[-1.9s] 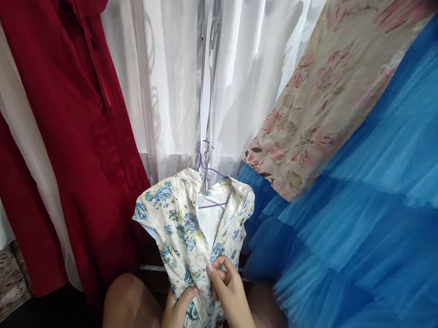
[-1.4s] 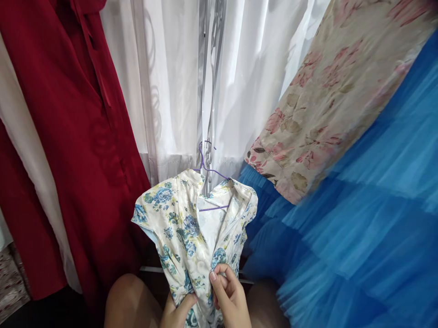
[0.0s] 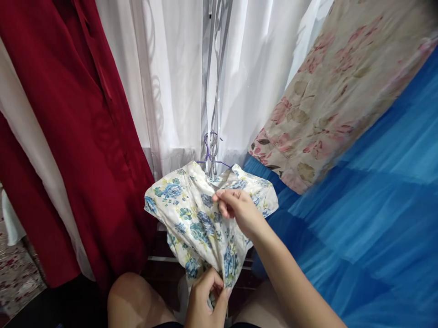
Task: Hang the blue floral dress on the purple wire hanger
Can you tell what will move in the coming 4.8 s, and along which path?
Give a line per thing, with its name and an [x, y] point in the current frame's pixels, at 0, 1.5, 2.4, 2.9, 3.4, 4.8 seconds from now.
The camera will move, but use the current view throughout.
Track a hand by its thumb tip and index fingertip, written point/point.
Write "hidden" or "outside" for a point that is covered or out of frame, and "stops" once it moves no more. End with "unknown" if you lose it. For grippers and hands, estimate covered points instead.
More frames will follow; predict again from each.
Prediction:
blue floral dress: [207, 228] [196, 214] [230, 247] [232, 256] [240, 247] [220, 218]
left hand: [227, 284]/[222, 296] [137, 175]/[141, 179] [227, 228]/[232, 238] [215, 234]/[224, 243] unknown
right hand: [217, 190]/[214, 204] [204, 223]/[209, 239] [220, 236]/[213, 235] [250, 239]/[228, 244] [254, 205]/[269, 220] [223, 167]/[228, 174]

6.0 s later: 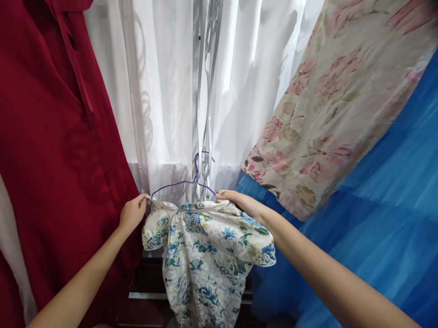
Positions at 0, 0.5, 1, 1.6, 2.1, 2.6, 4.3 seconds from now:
blue floral dress: [205, 255] [199, 265] [184, 247] [194, 266] [213, 268] [209, 253] [205, 266]
purple wire hanger: [194, 185] [191, 184] [189, 180] [190, 184] [196, 186] [196, 184] [222, 181]
left hand: [147, 201]/[150, 199] [145, 192]/[147, 189] [124, 186]/[132, 181] [133, 183]/[139, 180] [171, 186]/[172, 184] [153, 203]/[154, 202] [162, 251]/[179, 244]

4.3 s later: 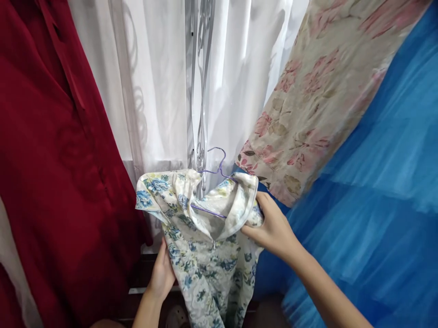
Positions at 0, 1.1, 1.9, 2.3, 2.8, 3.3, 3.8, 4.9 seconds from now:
blue floral dress: [205, 251] [201, 255] [203, 256] [197, 252] [196, 249] [196, 250] [196, 248] [207, 233]
purple wire hanger: [218, 174] [203, 178] [207, 177] stops
left hand: [164, 241]/[179, 234] [172, 281]/[172, 273] [186, 288]/[188, 290] [188, 297]/[186, 286] [188, 297]/[187, 282] [189, 297]/[187, 279] [192, 306]/[193, 284] [214, 268]/[215, 272]
right hand: [244, 222]/[245, 197] [240, 216]/[243, 197] [242, 263]/[241, 272] [212, 256]/[212, 263] [209, 248]/[209, 257] [207, 254]/[208, 264] [207, 254]/[208, 265] [218, 253]/[216, 263]

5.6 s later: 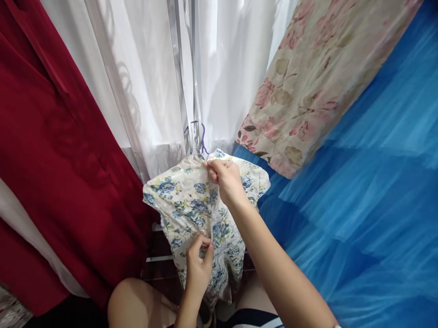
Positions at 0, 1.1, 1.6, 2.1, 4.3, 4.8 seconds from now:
blue floral dress: [205, 219] [209, 214] [199, 218] [210, 224] [199, 270] [226, 255]
left hand: [213, 246]/[212, 254] [203, 174]/[200, 180] [162, 158]/[160, 163] unknown
right hand: [209, 163]/[207, 171] [209, 179]/[211, 189] [213, 205]/[214, 215] [229, 208]/[227, 215] [225, 284]/[216, 281] [231, 228]/[243, 235]

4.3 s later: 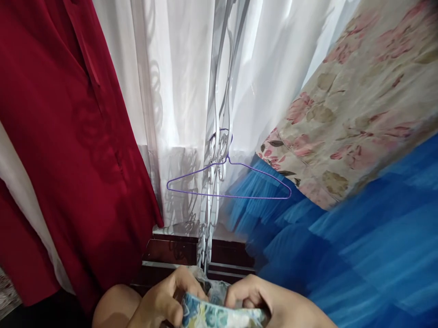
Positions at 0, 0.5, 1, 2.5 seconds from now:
blue floral dress: [216, 312] [247, 293] [207, 239] [220, 238]
left hand: [181, 300]/[185, 310] [211, 296]/[201, 304] [167, 197]/[171, 200] [196, 188]/[192, 197]
right hand: outside [260, 263]/[273, 275] [240, 212]/[240, 193] [258, 199]/[264, 187]

